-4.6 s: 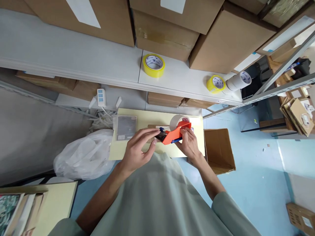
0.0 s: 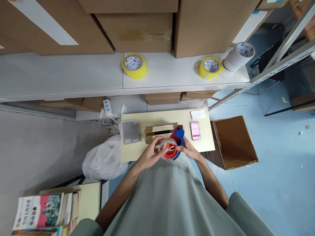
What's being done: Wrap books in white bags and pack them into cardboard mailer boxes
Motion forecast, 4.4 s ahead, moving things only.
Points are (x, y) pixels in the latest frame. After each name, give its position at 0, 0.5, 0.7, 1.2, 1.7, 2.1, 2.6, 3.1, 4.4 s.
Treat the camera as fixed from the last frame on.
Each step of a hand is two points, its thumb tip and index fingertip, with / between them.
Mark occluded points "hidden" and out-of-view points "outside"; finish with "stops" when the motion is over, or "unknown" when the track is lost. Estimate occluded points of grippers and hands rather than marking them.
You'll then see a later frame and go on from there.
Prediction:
orange and blue tape dispenser: (176, 140) (189, 133) (199, 133) (221, 129) (229, 130) (230, 131) (205, 130) (164, 133) (168, 74)
white tape roll: (168, 147) (179, 153) (185, 129) (242, 41) (255, 41) stops
yellow tape roll: (210, 68) (210, 68) (210, 68) (210, 68) (210, 68) (212, 66) (179, 95) (138, 129) (141, 126)
left hand: (169, 149)/(167, 140) (174, 148)/(176, 139) (183, 126)/(177, 121) (227, 42)/(220, 37) (248, 31)/(238, 30) (214, 75)/(209, 72) (178, 102)/(175, 101) (137, 138)/(136, 137) (132, 128)/(143, 130)
right hand: (176, 147)/(172, 135) (188, 135)/(186, 131) (198, 133)/(195, 130) (220, 130)/(214, 125) (229, 131)/(220, 125) (229, 132)/(222, 126) (198, 136)/(200, 126) (170, 137)/(161, 129) (158, 95)/(156, 81)

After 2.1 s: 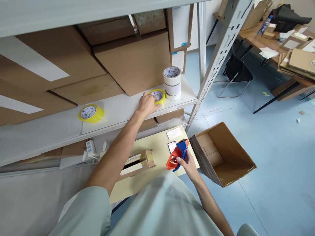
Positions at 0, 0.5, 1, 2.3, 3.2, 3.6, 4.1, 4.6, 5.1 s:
orange and blue tape dispenser: (178, 155) (158, 158) (131, 167) (117, 114) stops
yellow tape roll: (157, 97) (118, 135) (83, 178) (59, 185) (68, 201) (57, 207) (52, 214) (63, 207) (58, 207)
left hand: (161, 103)/(159, 101) (118, 142)/(118, 141) (81, 188)/(84, 186) (42, 192)/(74, 183) (48, 177)/(84, 182) (25, 197)/(72, 190) (13, 195)/(68, 190) (38, 184)/(73, 188) (19, 198)/(67, 194)
right hand: (176, 157)/(177, 149) (151, 168)/(158, 154) (137, 170)/(127, 164) (84, 147)/(89, 131) (65, 227)/(84, 204) (56, 222)/(77, 210) (56, 235)/(71, 217) (54, 232)/(78, 212) (60, 226)/(76, 214)

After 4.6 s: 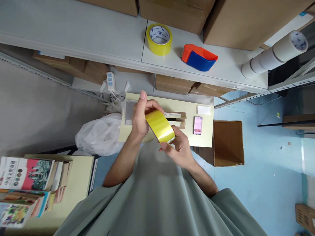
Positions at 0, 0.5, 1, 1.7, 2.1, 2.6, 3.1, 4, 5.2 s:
yellow tape roll: (160, 127) (161, 125) (165, 129) (162, 129) (162, 129) (164, 130) (166, 131) (168, 130) (171, 129)
left hand: (144, 91)/(160, 114) (147, 96)/(164, 117) (156, 109)/(172, 124) (139, 86)/(162, 114) (143, 87)/(161, 116) (143, 90)/(162, 116) (147, 92)/(163, 116) (151, 92)/(167, 116) (158, 93)/(169, 116)
right hand: (155, 145)/(159, 137) (154, 142)/(159, 138) (153, 142)/(159, 137) (162, 151)/(162, 136) (161, 154)/(158, 132) (160, 153)/(162, 133) (161, 148)/(164, 138) (162, 146)/(165, 137) (169, 143)/(169, 135)

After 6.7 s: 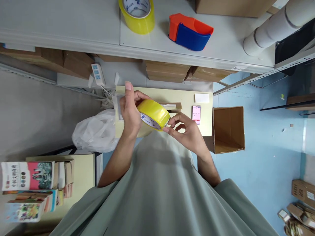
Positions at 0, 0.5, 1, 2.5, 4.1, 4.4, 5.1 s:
yellow tape roll: (154, 114) (154, 113) (154, 112) (165, 105) (170, 124) (172, 124) (179, 127)
left hand: (127, 80)/(147, 102) (131, 83)/(150, 104) (129, 77)/(146, 98) (166, 112)/(168, 112) (163, 105)/(156, 108) (167, 105)/(154, 104) (155, 122)/(149, 122)
right hand: (162, 128)/(169, 124) (169, 127)/(168, 129) (171, 127)/(171, 130) (168, 111)/(168, 114) (170, 136)/(166, 138) unknown

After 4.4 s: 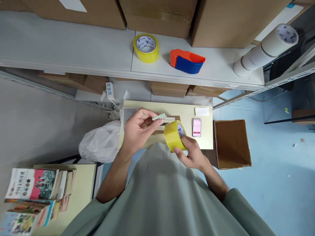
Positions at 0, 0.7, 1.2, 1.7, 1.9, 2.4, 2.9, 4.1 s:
orange and blue tape dispenser: (188, 62) (188, 62) (188, 62) (188, 62) (188, 62) (185, 62) (191, 70) (210, 118)
yellow tape roll: (171, 136) (177, 138) (172, 141) (156, 137) (152, 139) (143, 126) (182, 142) (179, 125)
left hand: (165, 119)/(154, 118) (154, 133)/(150, 134) (144, 134)/(141, 135) (125, 141)/(126, 145) (117, 144)/(122, 148) (118, 132)/(124, 133) (161, 139)/(165, 144) (164, 131)/(162, 133)

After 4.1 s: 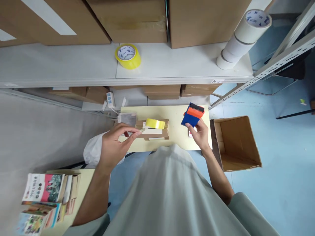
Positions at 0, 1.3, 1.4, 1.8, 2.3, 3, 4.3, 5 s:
orange and blue tape dispenser: (192, 115) (160, 134) (159, 133) (162, 130) (163, 129) (161, 128) (134, 139) (136, 140)
yellow tape roll: (155, 124) (138, 125) (138, 123) (133, 117) (135, 130) (133, 130) (128, 133) (129, 132)
left hand: (139, 131)/(137, 133) (131, 117)/(131, 120) (130, 116)/(130, 118) (125, 116)/(125, 118) (130, 126)/(129, 130) (112, 136)/(113, 139) (105, 141)/(108, 141) (104, 141)/(107, 141)
right hand: (186, 124)/(186, 121) (159, 141)/(160, 140) (159, 140)/(160, 140) (161, 135)/(164, 137) (161, 134)/(163, 135) (158, 134)/(162, 134) (140, 143)/(142, 146) (142, 142)/(138, 137)

